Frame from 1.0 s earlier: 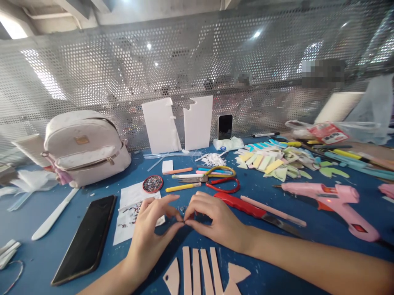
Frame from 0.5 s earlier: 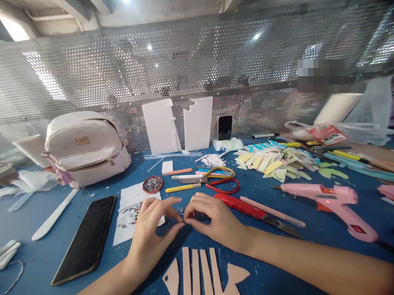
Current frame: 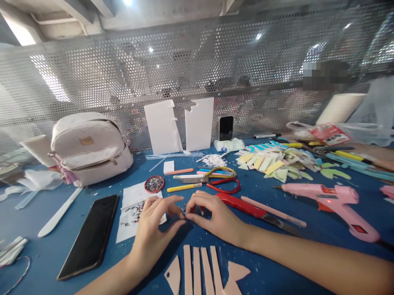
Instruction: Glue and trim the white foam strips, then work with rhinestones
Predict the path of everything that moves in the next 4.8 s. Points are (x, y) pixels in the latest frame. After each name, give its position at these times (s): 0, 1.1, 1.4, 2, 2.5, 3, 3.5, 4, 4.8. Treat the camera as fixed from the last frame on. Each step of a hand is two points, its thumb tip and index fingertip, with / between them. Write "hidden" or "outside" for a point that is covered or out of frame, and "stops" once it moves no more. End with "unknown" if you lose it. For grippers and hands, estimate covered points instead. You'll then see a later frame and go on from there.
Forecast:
thin clear thread: (186, 218) (195, 202) (203, 210) (183, 216) (187, 219) (187, 221) stops
left hand: (183, 217)/(183, 201) (181, 231)/(192, 240) (186, 249)/(198, 261) (179, 216)/(183, 221) (177, 216)/(178, 209) (177, 219)/(177, 209) (179, 221)/(178, 211) (183, 223)/(184, 215) (181, 220)/(188, 222)
right hand: (186, 215)/(188, 218) (200, 186)/(198, 190) (209, 177)/(208, 181) (189, 218)/(185, 214) (192, 217)/(195, 224) (194, 220)/(197, 227) (194, 220)/(196, 226) (191, 222)/(194, 227) (184, 224)/(192, 224)

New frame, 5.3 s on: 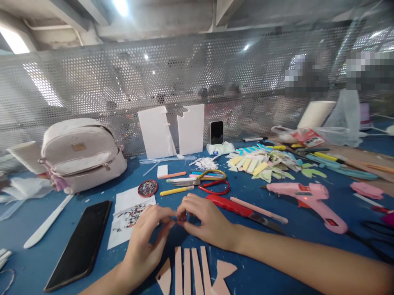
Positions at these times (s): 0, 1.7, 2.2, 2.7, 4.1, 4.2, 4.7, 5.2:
thin clear thread: (177, 220) hidden hidden hidden (181, 202) stops
left hand: (167, 220)/(176, 218) (167, 225)/(177, 228) (167, 226)/(178, 228) (165, 223)/(173, 228) (171, 210)/(174, 210) (172, 210)/(174, 210) (173, 210)/(175, 211) (172, 205)/(173, 209)

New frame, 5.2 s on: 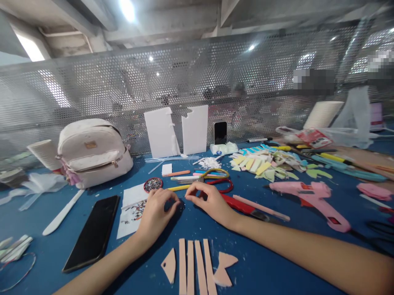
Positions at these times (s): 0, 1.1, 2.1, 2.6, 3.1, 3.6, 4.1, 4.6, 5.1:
thin clear thread: (185, 197) (185, 208) (185, 213) (184, 214) (185, 209) (186, 203) (186, 206) (184, 214) (184, 217)
tiny bead: hidden (177, 210) (178, 216) (179, 217) (179, 216) (179, 214) (179, 213) (177, 217) (179, 221)
left hand: (177, 201)/(178, 204) (174, 207)/(170, 194) (174, 212)/(167, 198) (175, 213)/(169, 199) (175, 213)/(172, 198) (183, 218)/(186, 204) (178, 210)/(173, 198) (175, 212)/(168, 202) (176, 218)/(169, 205)
right hand: (185, 195)/(187, 198) (190, 208)/(191, 213) (190, 211)/(191, 217) (190, 212)/(190, 219) (190, 207)/(192, 213) (191, 201)/(192, 207) (191, 204)/(193, 210) (189, 212)/(192, 219) (190, 215)/(191, 221)

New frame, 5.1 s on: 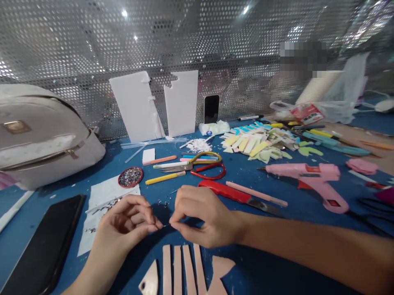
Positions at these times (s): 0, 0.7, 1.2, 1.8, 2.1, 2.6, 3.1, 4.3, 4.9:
left hand: (158, 223)/(147, 207) (156, 222)/(147, 203) (156, 221)/(148, 203) (157, 221)/(149, 204) (156, 222)/(148, 206) (156, 221)/(149, 204) (158, 221)/(150, 206) (159, 222)/(155, 205) (160, 224)/(160, 210)

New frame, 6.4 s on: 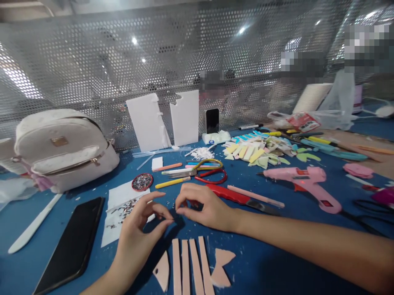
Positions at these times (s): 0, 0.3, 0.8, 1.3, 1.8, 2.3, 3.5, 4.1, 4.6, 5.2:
thin clear thread: (175, 215) (182, 195) (171, 216) (173, 216) (177, 218) (178, 221) (178, 220) (176, 226) (177, 229) (184, 210)
left hand: (168, 216)/(164, 195) (168, 220)/(165, 199) (165, 212)/(160, 193) (166, 211)/(164, 197) (167, 216)/(164, 201) (168, 218)/(164, 203) (168, 218)/(165, 203) (171, 218)/(168, 203) (176, 220)/(161, 199) (177, 227)/(167, 207)
right hand: (177, 208)/(179, 210) (190, 165)/(191, 167) (174, 215)/(170, 210) (175, 216)/(177, 216) (184, 216)/(187, 221) (185, 220)/(188, 225) (184, 220)/(188, 224) (178, 227)/(180, 228) (174, 234)/(177, 226) (186, 181)/(189, 187)

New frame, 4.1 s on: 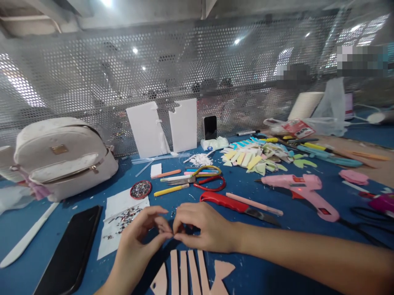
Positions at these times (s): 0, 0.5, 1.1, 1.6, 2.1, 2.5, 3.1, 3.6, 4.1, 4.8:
thin clear thread: (174, 236) (174, 240) (182, 219) (190, 203) (172, 228) (180, 198) (179, 196) (175, 217) (175, 220) (176, 220)
left hand: (169, 228)/(166, 212) (174, 230)/(159, 208) (175, 238)/(165, 216) (178, 241)/(170, 221) (166, 222)/(154, 206) (168, 215)/(170, 213) (171, 209)/(172, 214) (164, 216)/(161, 212) (166, 220)/(163, 214) (166, 219)/(164, 214)
right hand: (176, 237)/(177, 238) (172, 244)/(175, 236) (184, 190)/(187, 196) (197, 174)/(195, 177) (171, 228)/(173, 226) (181, 195)/(182, 200) (180, 193)/(182, 197) (179, 213)/(182, 216) (179, 217)/(181, 219) (180, 218)/(182, 220)

